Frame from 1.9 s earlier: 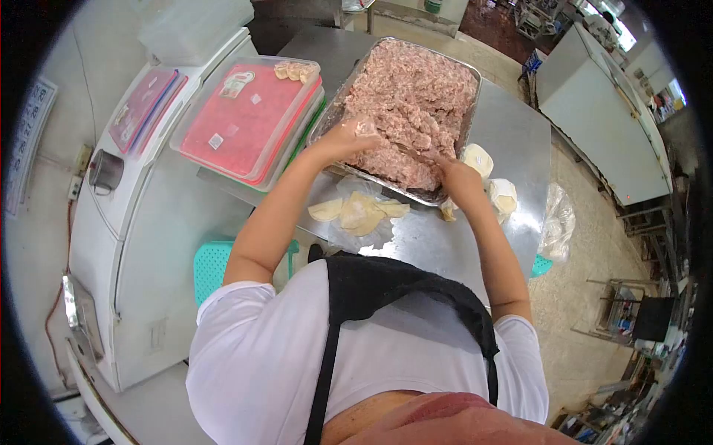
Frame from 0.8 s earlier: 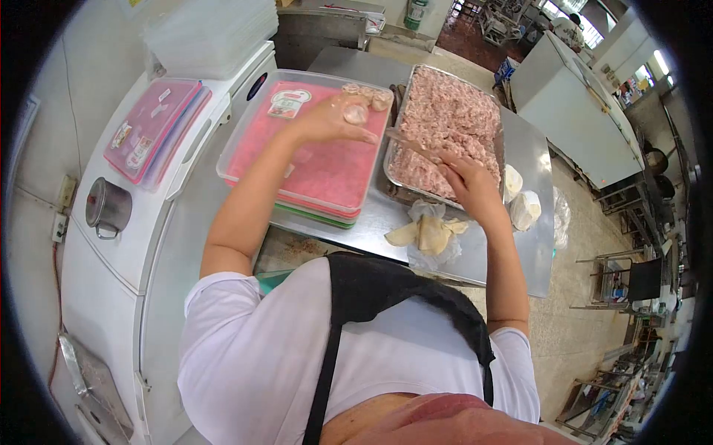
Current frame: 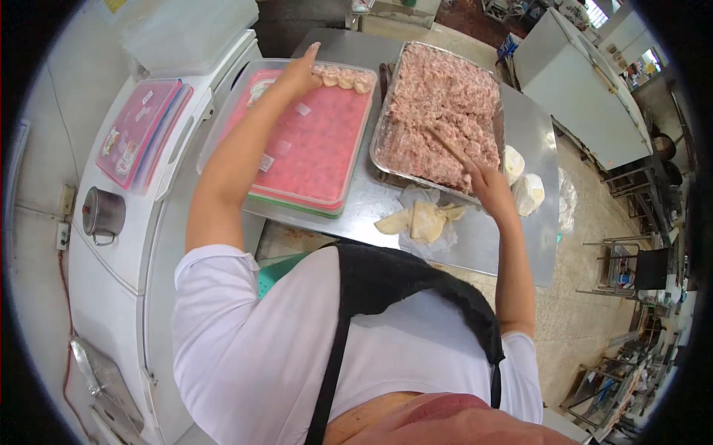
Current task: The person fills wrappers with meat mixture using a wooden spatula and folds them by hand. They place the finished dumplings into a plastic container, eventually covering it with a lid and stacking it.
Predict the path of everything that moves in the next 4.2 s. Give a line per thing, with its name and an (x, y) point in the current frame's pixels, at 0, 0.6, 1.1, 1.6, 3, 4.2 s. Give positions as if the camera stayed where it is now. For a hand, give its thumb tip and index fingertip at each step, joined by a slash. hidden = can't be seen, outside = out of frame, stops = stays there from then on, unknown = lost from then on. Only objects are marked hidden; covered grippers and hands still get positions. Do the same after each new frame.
wooden spatula: (451, 150) (440, 180) hidden hidden (475, 151) (478, 154)
dumpling wrapper / meat dumpling: (391, 224) (396, 223) (396, 201) (389, 225) (434, 142) (429, 136)
left hand: (321, 77)/(316, 41) (394, 227)/(394, 218) (385, 201)/(385, 202) (381, 215)/(392, 213) (425, 112)/(446, 110) (443, 150)/(435, 130)
right hand: (472, 162)/(472, 170) (447, 174)/(456, 176) (417, 115)/(421, 115) (409, 154)/(412, 151) (497, 168)/(497, 158) (493, 158)/(488, 151)

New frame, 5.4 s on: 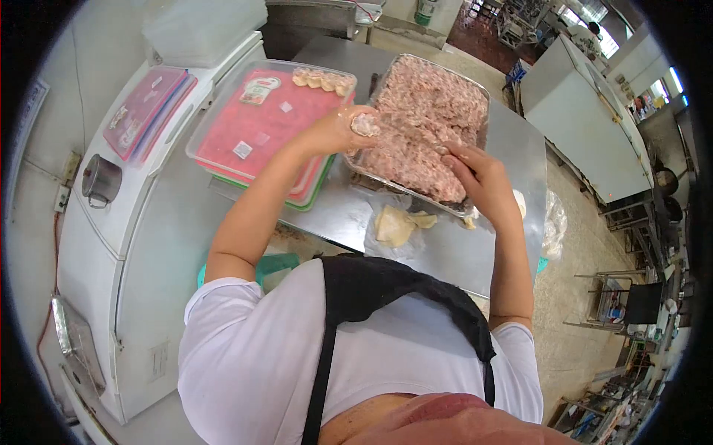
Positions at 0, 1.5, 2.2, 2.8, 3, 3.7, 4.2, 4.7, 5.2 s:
wooden spatula: (421, 138) hidden hidden (422, 156) (418, 168) (426, 187) (427, 164) (445, 157) (468, 163)
dumpling wrapper / meat dumpling: (364, 125) (288, 74) stops
dumpling wrapper / meat dumpling: hidden (391, 222) (390, 207) (392, 188) (393, 183) (377, 154) (400, 139) (419, 143) (447, 145)
dumpling wrapper / meat dumpling: hidden hidden hidden hidden hidden (404, 202) (418, 141) (474, 164) (474, 178)
left hand: (378, 142)/(376, 119) (382, 236)/(394, 222) (386, 213)/(388, 209) (385, 167)/(392, 167) (390, 162)/(396, 162) (364, 133)/(382, 134) (376, 113)/(407, 114) (402, 107)/(425, 117) (457, 163)/(463, 143)
right hand: (451, 158)/(450, 143) (387, 105)/(392, 106) (378, 153)/(381, 152) (421, 159)/(417, 176) (417, 165)/(411, 175) (417, 188)/(420, 197) (439, 177)/(437, 173) (472, 176)/(472, 169) (488, 180)/(481, 173)

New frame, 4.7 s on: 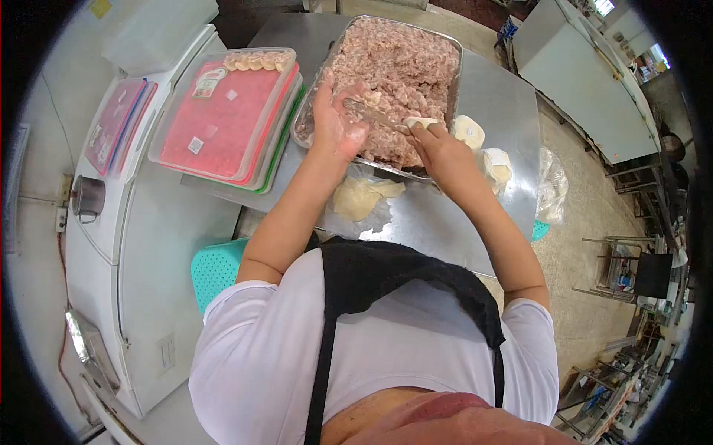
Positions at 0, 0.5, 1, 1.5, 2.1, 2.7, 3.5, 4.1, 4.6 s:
wooden spatula: (382, 119) (412, 122) (418, 128) (350, 120) (244, 98) (353, 145) (373, 151) (401, 135) hidden
dumpling wrapper / meat dumpling: (356, 107) (378, 105) (353, 108) (314, 112) (203, 88) (220, 64) stops
dumpling wrapper / meat dumpling: (420, 122) (422, 138) (422, 120) (345, 131) (249, 117) (343, 147) (376, 181) (330, 198) (304, 182)
left hand: (325, 73)/(362, 78) (396, 123)/(404, 99) (364, 121)/(359, 102) (320, 133)/(325, 100) (209, 107)/(211, 78) (223, 67)/(216, 34) (365, 184)/(364, 178) (331, 185)/(338, 176) (309, 171)/(314, 175)
right hand: (418, 136)/(420, 128) (440, 139)/(433, 132) (432, 136)/(435, 131) (387, 133)/(387, 120) (261, 116)/(271, 105) (365, 150)/(366, 146) (398, 154)/(400, 170) (401, 133)/(410, 135) (340, 140)/(358, 145)

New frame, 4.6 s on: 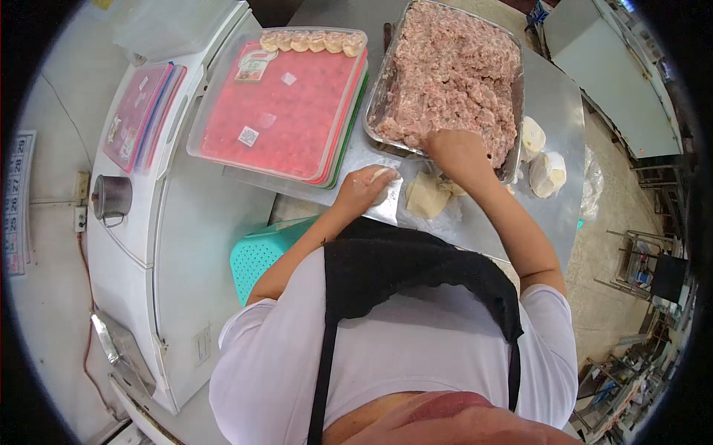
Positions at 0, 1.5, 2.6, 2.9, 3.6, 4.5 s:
wooden spatula: hidden (508, 114) (518, 132) (491, 135) (387, 125) (490, 145)
dumpling wrapper / meat dumpling: (384, 181) (446, 87) (457, 121) (431, 114) (264, 74) (258, 43)
left hand: (392, 171)/(393, 173) (454, 79)/(459, 70) (486, 147)/(493, 103) (449, 138)/(445, 110) (261, 94)/(259, 66) (273, 48)/(276, 16)
right hand: (425, 139)/(441, 145) (534, 139)/(529, 142) (546, 160)/(538, 150) (523, 161)/(520, 147) (415, 151)/(419, 135) (509, 163)/(508, 169)

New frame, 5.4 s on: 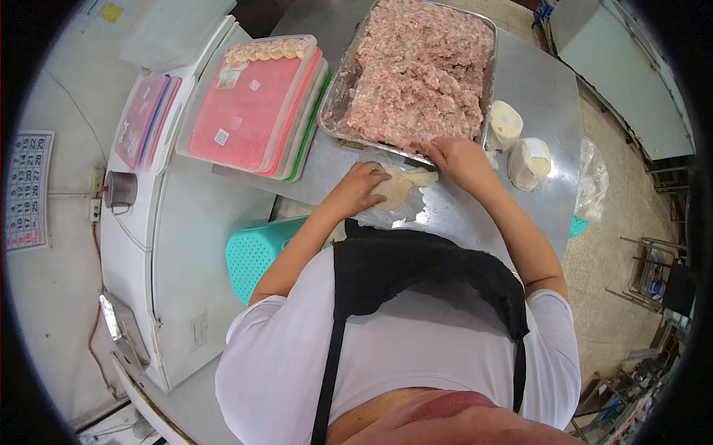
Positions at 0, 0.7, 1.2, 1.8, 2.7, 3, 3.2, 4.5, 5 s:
wooden spatula: (423, 149) (392, 127) (370, 112) (394, 104) (416, 114) (440, 117) (462, 110) (381, 129) (410, 149)
dumpling wrapper / meat dumpling: (390, 187) (355, 161) (352, 148) (361, 94) (390, 109) (379, 102) (377, 105) (213, 64) (221, 57)
left hand: (386, 189)/(387, 178) (337, 139)/(349, 138) (335, 124)/(354, 125) (323, 75)/(365, 67) (406, 121)/(413, 94) (395, 115)/(387, 93) (398, 117)/(393, 88) (213, 64)/(203, 45) (213, 57)/(213, 48)
right hand: (429, 146)/(437, 149) (382, 122)/(397, 129) (379, 120)/(394, 134) (430, 129)/(436, 119) (456, 121)/(455, 118) (461, 125)/(457, 119) (486, 129)/(485, 120) (384, 158)/(384, 150) (407, 167)/(405, 162)

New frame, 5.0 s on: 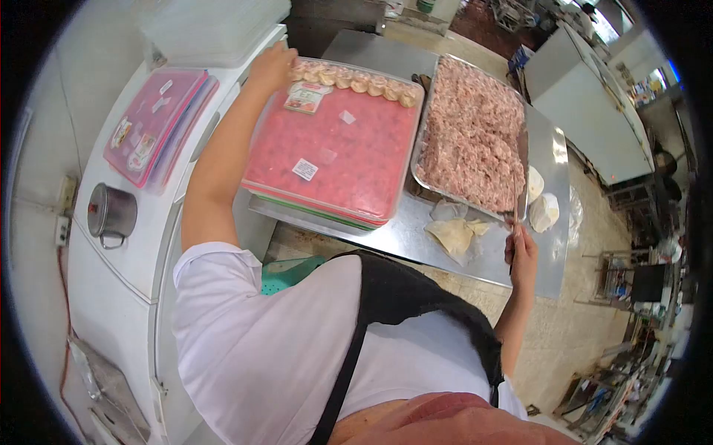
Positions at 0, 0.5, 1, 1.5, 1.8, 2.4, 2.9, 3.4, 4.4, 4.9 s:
wooden spatula: (516, 211) (518, 167) (510, 197) (507, 209) (523, 164) (526, 164) (517, 167) (523, 177) (519, 180) (522, 198)
dumpling wrapper / meat dumpling: hidden (489, 241) (474, 235) (486, 205) (498, 172) (502, 165) (515, 159) (513, 162) (495, 168) (531, 194)
left hand: (290, 66)/(293, 55) (452, 175)/(456, 152) (459, 240)/(458, 235) (461, 190)/(470, 178) (479, 154)/(475, 137) (471, 127)/(495, 129) (487, 122)/(505, 135) (486, 126)/(495, 132) (493, 173)/(483, 154) (522, 202)/(526, 179)
right hand: (517, 225)/(507, 219) (530, 175)/(534, 181) (521, 200)/(521, 198) (514, 206)/(510, 209) (532, 177)/(519, 183) (530, 174)/(514, 182) (525, 180)/(525, 170) (546, 196)/(541, 183) (536, 194)/(532, 181) (541, 216)/(533, 204)

